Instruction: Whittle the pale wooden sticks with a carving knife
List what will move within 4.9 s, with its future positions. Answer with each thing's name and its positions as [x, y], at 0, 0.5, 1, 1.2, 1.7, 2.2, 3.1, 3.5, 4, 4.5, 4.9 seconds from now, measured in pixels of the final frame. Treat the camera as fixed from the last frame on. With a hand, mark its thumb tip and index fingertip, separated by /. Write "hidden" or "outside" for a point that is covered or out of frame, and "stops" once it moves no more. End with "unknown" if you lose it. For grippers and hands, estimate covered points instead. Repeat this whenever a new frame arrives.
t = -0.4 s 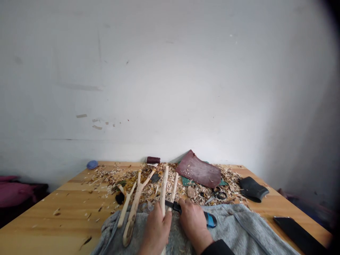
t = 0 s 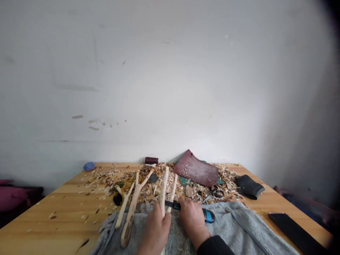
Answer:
pale forked wooden stick: [164, 205] [163, 206] [165, 208] [166, 213] [166, 216] [167, 217] [165, 227] [167, 228] [168, 203] stops
carving knife with blue and black handle: [189, 210] [191, 209] [192, 207] [205, 200] [188, 203] [177, 214] [186, 209] [185, 212] [185, 214] stops
left hand: [165, 211]/[166, 212] [165, 213]/[166, 213] [170, 215]/[169, 217] [172, 218]/[169, 222] [167, 198]/[169, 226] [171, 208]/[171, 207] [170, 205]/[168, 212] [174, 212]/[169, 221] [168, 210]/[170, 219] [168, 208]/[170, 215] [171, 209]/[172, 216]
right hand: [186, 205]/[180, 204] [188, 205]/[181, 202] [192, 201]/[185, 197] [203, 196]/[198, 192] [184, 199]/[179, 194] [174, 214]/[166, 203] [184, 208]/[177, 203] [181, 210]/[175, 208] [180, 210]/[175, 207] [182, 208]/[175, 205] [178, 210]/[172, 209]

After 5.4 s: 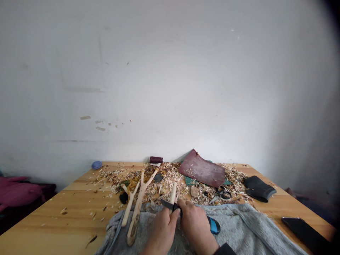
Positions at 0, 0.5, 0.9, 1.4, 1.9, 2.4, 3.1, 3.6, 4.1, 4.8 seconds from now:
pale forked wooden stick: [173, 200] [174, 206] [171, 220] [171, 214] [173, 200] [172, 208] [171, 204] [171, 204] [169, 208] [167, 215]
carving knife with blue and black handle: [190, 215] [196, 207] [191, 213] [190, 213] [190, 213] [193, 210] [189, 215] [189, 215] [191, 211] [198, 207]
left hand: [175, 209]/[178, 210] [179, 212]/[176, 221] [179, 228]/[176, 230] [179, 211]/[175, 223] [175, 211]/[174, 221] [180, 210]/[174, 224] [183, 211]/[176, 227] [181, 210]/[174, 231] [179, 206]/[173, 224] unknown
right hand: [185, 210]/[178, 207] [194, 204]/[187, 200] [188, 212]/[181, 209] [186, 210]/[180, 208] [187, 210]/[180, 207] [190, 206]/[184, 201] [185, 212]/[179, 210] [186, 210]/[179, 209] [191, 204]/[185, 203] [195, 204]/[189, 198]

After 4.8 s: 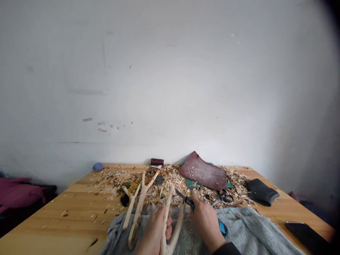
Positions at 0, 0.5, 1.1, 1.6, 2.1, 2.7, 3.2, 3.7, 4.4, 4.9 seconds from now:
pale forked wooden stick: [169, 219] [167, 225] [166, 229] [168, 242] [172, 231] [174, 220] [172, 220] [173, 217] stops
carving knife with blue and black handle: [200, 210] [206, 205] [208, 207] [197, 213] [191, 217] [190, 217] [191, 218] [192, 216] [191, 218] [192, 215]
right hand: [196, 207]/[190, 201] [201, 197]/[198, 193] [204, 200]/[200, 197] [190, 212]/[187, 208] [186, 216]/[182, 213] [189, 213]/[181, 210] [185, 216]/[180, 214] [188, 211]/[183, 208] [186, 216]/[180, 213] [189, 209]/[183, 208]

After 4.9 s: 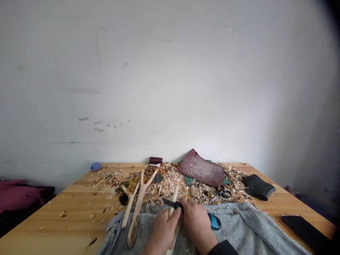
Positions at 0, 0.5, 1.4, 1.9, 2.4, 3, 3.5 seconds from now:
pale forked wooden stick: [172, 214] [168, 233] [170, 228] [168, 228] [168, 209] [166, 199] [171, 197]
carving knife with blue and black handle: [191, 211] [202, 203] [218, 206] [193, 211] [197, 203] [192, 210] [193, 207]
left hand: [180, 209]/[177, 223] outside/[170, 245] [174, 205]/[175, 211] [167, 202]/[172, 215] [165, 201]/[165, 198] [162, 198]/[162, 197] [171, 204]/[172, 197]
right hand: [188, 206]/[182, 205] [197, 197]/[194, 189] [209, 198]/[206, 196] [189, 210]/[183, 204] [189, 197]/[189, 198] [187, 210]/[183, 208] [187, 208]/[183, 200]

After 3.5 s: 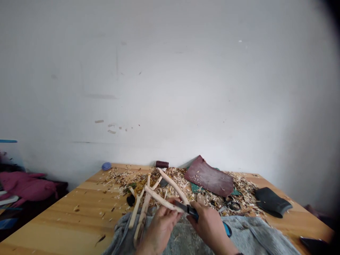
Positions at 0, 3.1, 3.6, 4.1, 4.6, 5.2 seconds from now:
pale forked wooden stick: [178, 202] [174, 198] [173, 196] [173, 197] [175, 197] [172, 195]
carving knife with blue and black handle: [200, 216] [199, 221] [197, 222] [198, 223] [200, 220] [208, 214]
left hand: [178, 209]/[179, 202] [185, 217]/[182, 231] [187, 218]/[182, 224] [185, 216]/[180, 229] [183, 214]/[182, 231] [181, 212]/[182, 222]
right hand: [193, 216]/[189, 207] [194, 216]/[188, 213] [193, 218]/[186, 217] [194, 217]/[187, 214] [195, 214]/[189, 211] [203, 210]/[197, 199]

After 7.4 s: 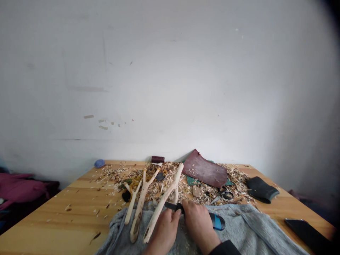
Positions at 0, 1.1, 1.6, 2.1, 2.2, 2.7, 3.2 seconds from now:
carving knife with blue and black handle: [194, 214] [196, 212] [198, 209] [193, 212] stops
right hand: [188, 209]/[184, 210] [192, 206]/[187, 205] [196, 203]/[190, 202] [188, 210]/[183, 209] [189, 210]/[183, 209] [188, 211]/[184, 211] [190, 209]/[186, 209]

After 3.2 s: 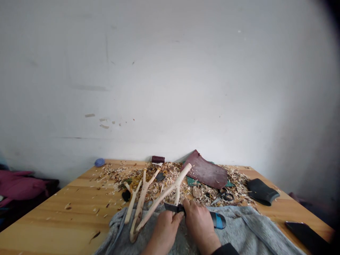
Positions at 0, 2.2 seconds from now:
left hand: [179, 213]/[182, 218] [166, 206]/[168, 208]

